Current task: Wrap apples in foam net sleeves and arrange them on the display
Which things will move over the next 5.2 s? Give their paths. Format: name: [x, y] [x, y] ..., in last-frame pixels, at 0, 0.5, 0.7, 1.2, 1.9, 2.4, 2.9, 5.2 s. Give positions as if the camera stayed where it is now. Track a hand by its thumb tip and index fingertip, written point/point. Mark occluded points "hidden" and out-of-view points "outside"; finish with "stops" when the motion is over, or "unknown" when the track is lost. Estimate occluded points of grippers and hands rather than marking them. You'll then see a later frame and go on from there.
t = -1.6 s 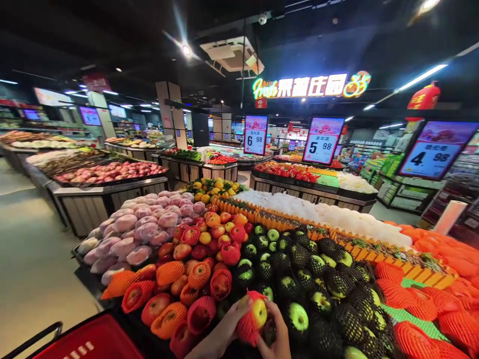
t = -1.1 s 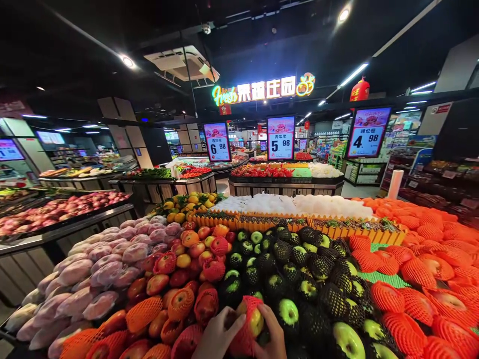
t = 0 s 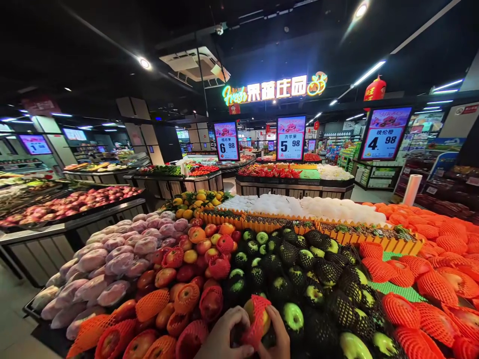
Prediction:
yellow-red apple: [257, 318] [257, 317] [256, 320] [254, 335] [254, 332] [242, 313] [189, 263] [194, 266]
red foam net sleeve: [254, 323] [257, 320] [255, 325] [246, 335] [248, 332] [235, 318] [188, 264] [193, 271]
left hand: [254, 349]/[244, 334] [254, 349]/[245, 328] [247, 341]/[246, 334] [240, 329]/[254, 319] outside/[254, 313] [236, 328]/[238, 295] [197, 269]/[187, 258] unknown
right hand: [255, 334]/[264, 310] [255, 334]/[263, 310] [253, 336]/[263, 311] [249, 355]/[265, 309] [252, 353]/[258, 317] [255, 337]/[259, 310] [256, 339]/[256, 313] [246, 339]/[248, 323]

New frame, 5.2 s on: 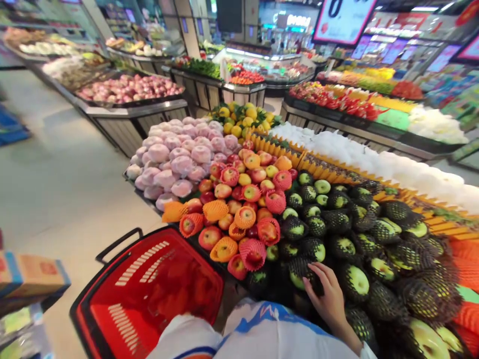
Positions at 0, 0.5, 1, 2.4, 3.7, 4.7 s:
red foam net sleeve: hidden hidden [203, 204] [323, 309] [318, 283] [317, 282]
right hand: [305, 278]/[308, 267] [305, 277]/[307, 267] [306, 276]/[308, 266] [324, 298]/[325, 291] [334, 282]/[340, 287] [331, 281]/[326, 280]

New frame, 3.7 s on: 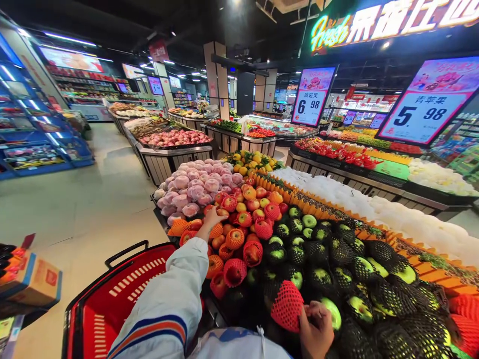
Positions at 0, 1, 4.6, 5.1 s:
red foam net sleeve: [287, 306] [285, 302] [298, 302] [293, 303]
red apple: hidden [222, 213] [284, 289] [286, 295]
right hand: [302, 305]/[308, 313] [297, 302]/[293, 301] unknown

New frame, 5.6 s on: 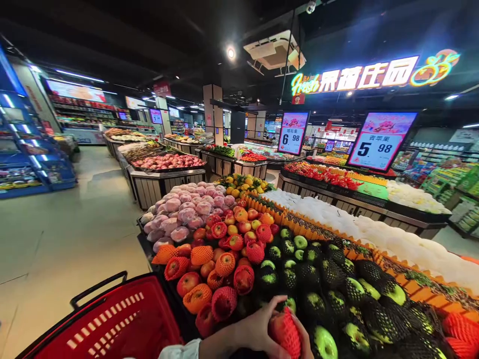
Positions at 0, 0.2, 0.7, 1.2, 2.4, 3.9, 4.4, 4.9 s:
red foam net sleeve: [287, 334] [285, 331] [221, 236] [218, 238] [218, 231] stops
red apple: [279, 328] [277, 324] [218, 240] [216, 238] [219, 230] stops
left hand: outside/[289, 302] outside/[289, 309] [229, 244]/[216, 235] [219, 247]/[220, 231] [239, 260]/[241, 238] unknown
right hand: [281, 340]/[289, 319] [274, 344]/[293, 313] [273, 342]/[299, 311] [275, 338]/[295, 310] [268, 343]/[272, 313] [263, 340]/[274, 310] [266, 348]/[273, 313] [263, 346]/[272, 312]

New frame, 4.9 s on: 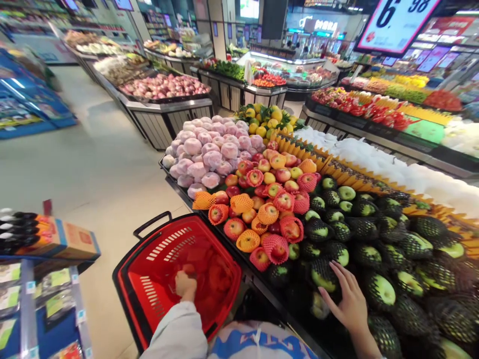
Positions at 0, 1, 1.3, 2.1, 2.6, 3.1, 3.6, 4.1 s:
orange foam net sleeve: hidden [341, 277] [335, 273] [342, 268] [353, 263] [351, 277] [356, 269] [358, 269]
right hand: [321, 286]/[331, 263] [339, 284]/[346, 267] [345, 282]/[342, 272] [344, 286]/[341, 283] [361, 282]/[356, 289] [373, 282]/[355, 286] [369, 279]/[353, 272] [365, 281]/[356, 279]

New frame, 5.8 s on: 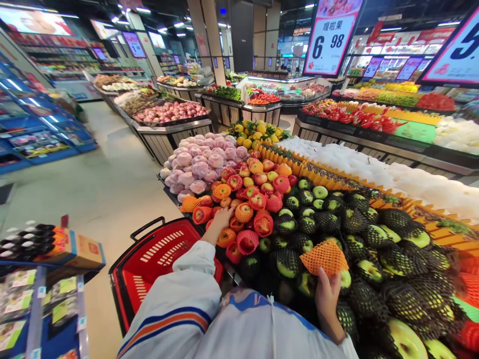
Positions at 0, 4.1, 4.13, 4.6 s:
orange foam net sleeve: [324, 259] [317, 274] [315, 272] [303, 254]
left hand: [229, 220]/[235, 210] [312, 277]/[311, 258] [313, 274]/[311, 257] [304, 247]/[302, 249]
right hand: [320, 268]/[327, 257] [299, 268]/[309, 258] [299, 270]/[308, 259] [308, 270]/[311, 264]

